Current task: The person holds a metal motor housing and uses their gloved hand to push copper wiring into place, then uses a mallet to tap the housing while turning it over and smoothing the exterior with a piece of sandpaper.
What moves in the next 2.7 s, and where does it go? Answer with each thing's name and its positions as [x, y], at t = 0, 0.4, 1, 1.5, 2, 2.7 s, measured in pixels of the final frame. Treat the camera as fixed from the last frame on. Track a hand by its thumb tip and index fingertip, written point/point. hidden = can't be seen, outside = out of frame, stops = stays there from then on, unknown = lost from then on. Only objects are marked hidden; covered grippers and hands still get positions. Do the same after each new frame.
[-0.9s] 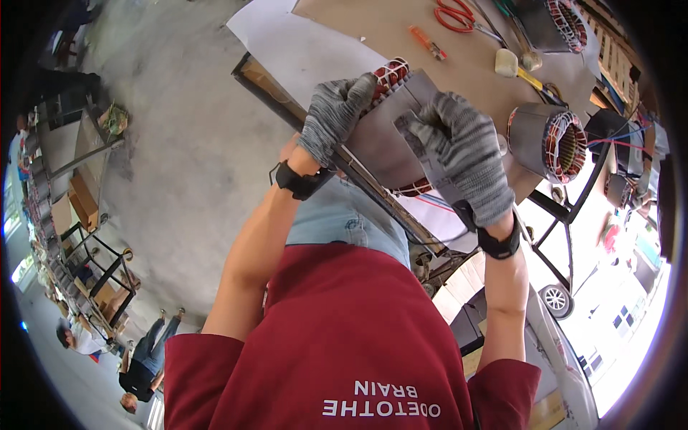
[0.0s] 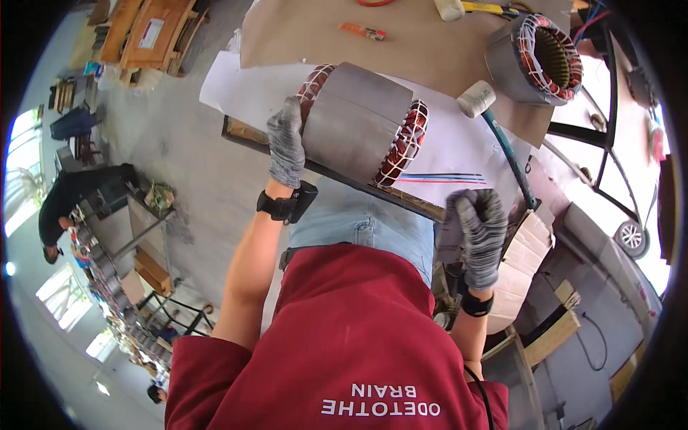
metal motor housing with copper windings: [360, 124] [365, 125] [352, 129] [347, 128] [325, 137] [339, 113]
gray piece of sandpaper: [451, 229] [377, 163] [473, 138] stops
left hand: [296, 108]/[302, 106] [305, 113]/[315, 121] [281, 106]/[296, 102] [277, 113]/[286, 104] [249, 112]/[266, 109] [283, 35]/[289, 49]
right hand: [461, 202]/[463, 198] [393, 126]/[410, 137] [463, 211]/[487, 204] [354, 198]/[391, 174] [333, 215]/[356, 193] [360, 201]/[376, 186]

